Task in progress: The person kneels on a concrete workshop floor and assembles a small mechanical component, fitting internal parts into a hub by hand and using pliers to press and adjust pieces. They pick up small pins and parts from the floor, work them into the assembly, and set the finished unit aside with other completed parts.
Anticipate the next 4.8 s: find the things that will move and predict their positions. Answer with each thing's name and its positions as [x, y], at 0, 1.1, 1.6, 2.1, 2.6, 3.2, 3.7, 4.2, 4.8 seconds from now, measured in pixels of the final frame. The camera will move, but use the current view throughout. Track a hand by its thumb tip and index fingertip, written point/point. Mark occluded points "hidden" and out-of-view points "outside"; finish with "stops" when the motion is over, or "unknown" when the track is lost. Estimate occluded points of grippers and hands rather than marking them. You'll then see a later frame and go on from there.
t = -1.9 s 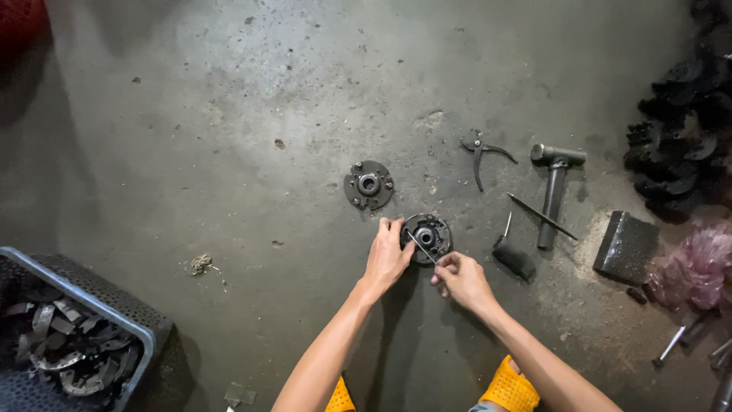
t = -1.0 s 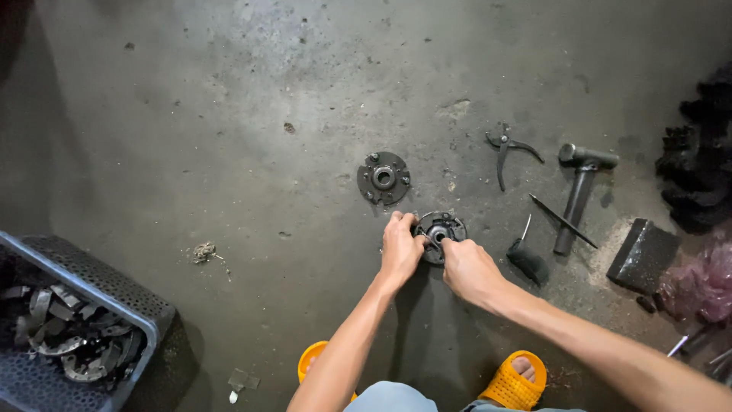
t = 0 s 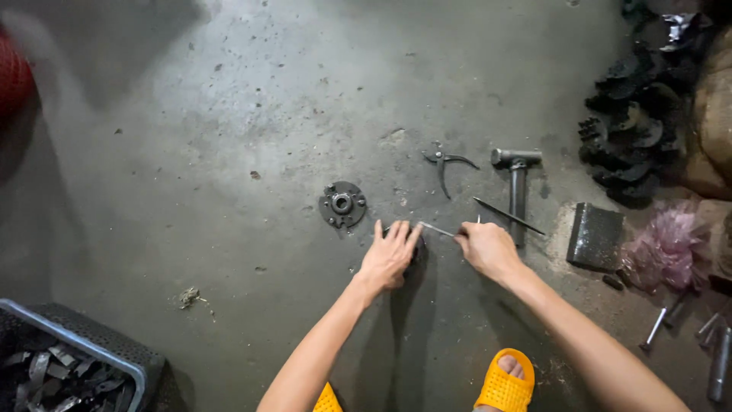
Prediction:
thin metal hook rod: [440, 231] [402, 256] [400, 256] hidden hidden [435, 231] hidden hidden [407, 244]
left hand: [398, 272]/[419, 223] [392, 253]/[380, 231] [387, 250]/[381, 238] [392, 252]/[383, 243] [390, 250]/[379, 242] [411, 255]/[375, 227] [395, 260]/[362, 234] [387, 251]/[364, 226] [389, 240]/[382, 232]
right hand: [457, 236]/[461, 234] [418, 270]/[419, 269] [411, 267]/[411, 267] [416, 256]/[414, 257] [404, 232]/[403, 226] [452, 236]/[454, 232] [428, 227]/[429, 227] [424, 238]/[426, 234] [420, 253]/[421, 249]

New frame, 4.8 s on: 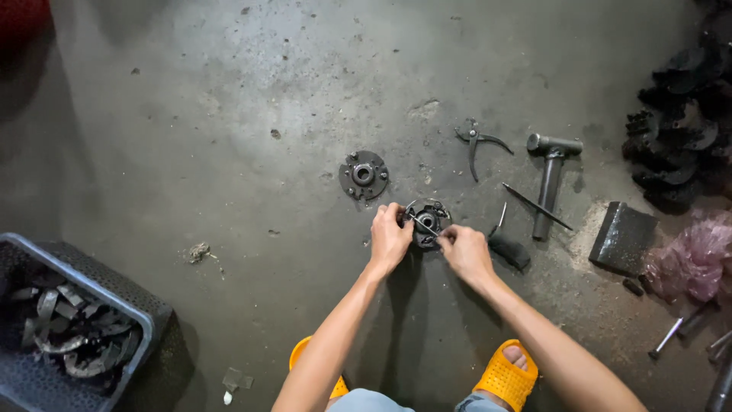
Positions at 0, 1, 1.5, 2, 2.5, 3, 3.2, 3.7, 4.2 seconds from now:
round clutch hub with shoes fitted: [427, 224] [428, 228] [429, 242] [423, 233] [436, 230] [425, 224] [424, 227] [415, 219] [415, 220]
thin metal hook rod: [426, 227] [419, 231] [432, 205] [444, 178] [444, 195] stops
dark metal pliers: [478, 144] [478, 144] [478, 144] [478, 144] [478, 144] [477, 158] [487, 189] [484, 200] [471, 229]
left hand: [410, 221]/[403, 212] [410, 226]/[406, 210] [409, 221]/[408, 217] [411, 229]/[401, 221] [424, 241]/[413, 213] [433, 257]/[419, 198] [430, 255]/[423, 198] [430, 246]/[409, 193] [421, 247]/[412, 192]
right hand: [441, 238]/[441, 234] [433, 243]/[430, 241] [406, 220]/[414, 217] [456, 194]/[460, 189] [494, 173]/[521, 144] [476, 172]/[486, 167] [482, 194]/[487, 178] [477, 194]/[476, 193] [460, 217]/[452, 213]

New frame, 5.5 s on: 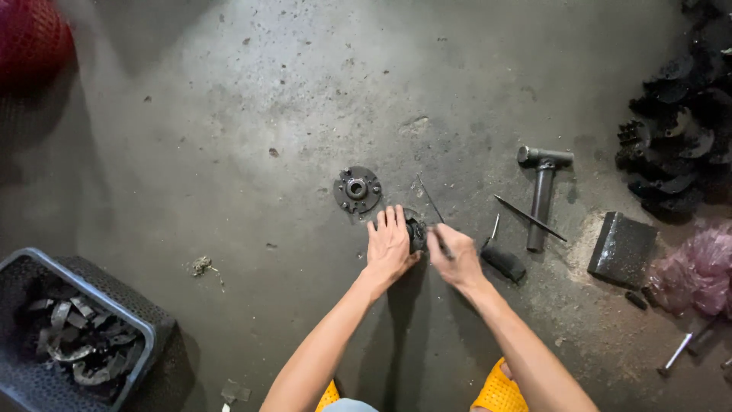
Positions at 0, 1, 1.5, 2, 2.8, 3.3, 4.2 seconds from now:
round clutch hub with shoes fitted: [406, 232] [408, 227] [411, 227] [416, 228] [423, 224] [503, 85] [559, 18]
bare round hub plate with pins: [357, 190] [357, 190] [367, 193] [347, 173] [592, 15] stops
dark metal pliers: [441, 243] [453, 234] [457, 257] [461, 280] stops
left hand: [420, 258]/[396, 206] [415, 254]/[396, 204] [358, 214]/[350, 199] [331, 177]/[327, 174] [476, 113]/[469, 83] [326, 160]/[313, 139] [449, 276]/[461, 264]
right hand: [441, 230]/[439, 229] [446, 224]/[453, 229] [402, 258]/[406, 208] [397, 252]/[396, 210] [396, 255]/[399, 207] [485, 96]/[522, 60] [527, 204]/[527, 191]

